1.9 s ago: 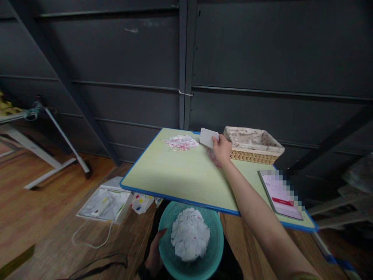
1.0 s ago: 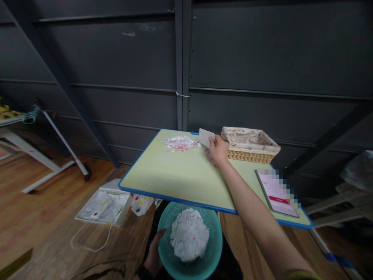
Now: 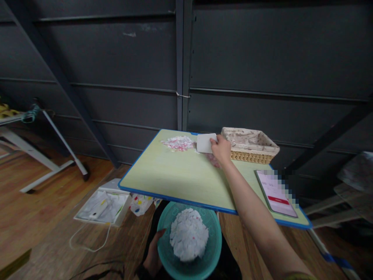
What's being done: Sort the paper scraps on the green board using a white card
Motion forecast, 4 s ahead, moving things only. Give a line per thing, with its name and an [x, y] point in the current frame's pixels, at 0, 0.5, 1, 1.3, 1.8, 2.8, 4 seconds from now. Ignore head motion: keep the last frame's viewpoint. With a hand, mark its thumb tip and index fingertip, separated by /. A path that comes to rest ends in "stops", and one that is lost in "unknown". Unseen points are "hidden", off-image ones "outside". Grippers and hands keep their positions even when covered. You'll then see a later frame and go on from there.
white card: [206, 143] [204, 143] [207, 144] [205, 145] [203, 152] [202, 159] [179, 181]
teal plastic basket: [189, 240] [190, 240] [189, 239] [190, 239] [190, 239] [184, 242] [178, 238]
pair of white paper scraps: hidden [196, 152] [193, 157] [192, 156] [190, 162] [189, 171] [177, 196]
left hand: [169, 231]/[174, 225] [168, 231]/[174, 227] [169, 231]/[174, 225] [169, 231]/[174, 225] [169, 231]/[175, 225] [157, 223]/[160, 224] [149, 220]/[155, 217]
right hand: [213, 140]/[214, 140] [211, 140]/[212, 141] [214, 140]/[214, 140] [213, 141]/[212, 141] [211, 146]/[210, 147] [206, 151]/[205, 154] [190, 183]/[188, 180]

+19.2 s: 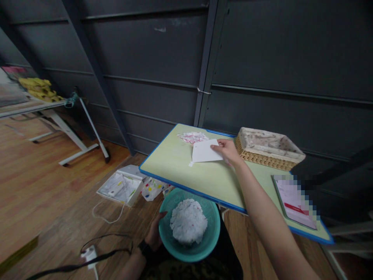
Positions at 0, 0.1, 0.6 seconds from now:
white card: [206, 151] [204, 154] [192, 167]
white paper scrap: [191, 164] [189, 168] [180, 187]
right hand: [212, 147]/[211, 146] [209, 150]/[209, 149] [198, 162]/[197, 161]

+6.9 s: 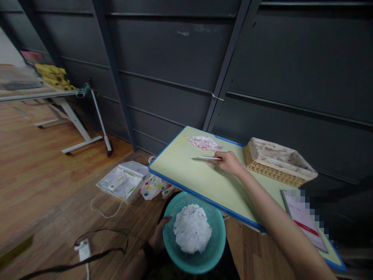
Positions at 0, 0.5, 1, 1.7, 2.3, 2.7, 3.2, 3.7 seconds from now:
white card: [206, 159] [185, 162] [211, 161] [234, 150] [223, 153] [233, 157] stops
right hand: [218, 162]/[215, 164] [199, 177]/[191, 166] [221, 175]/[215, 165] [238, 152]/[237, 151] [223, 156]/[227, 154] [232, 161]/[236, 158] unknown

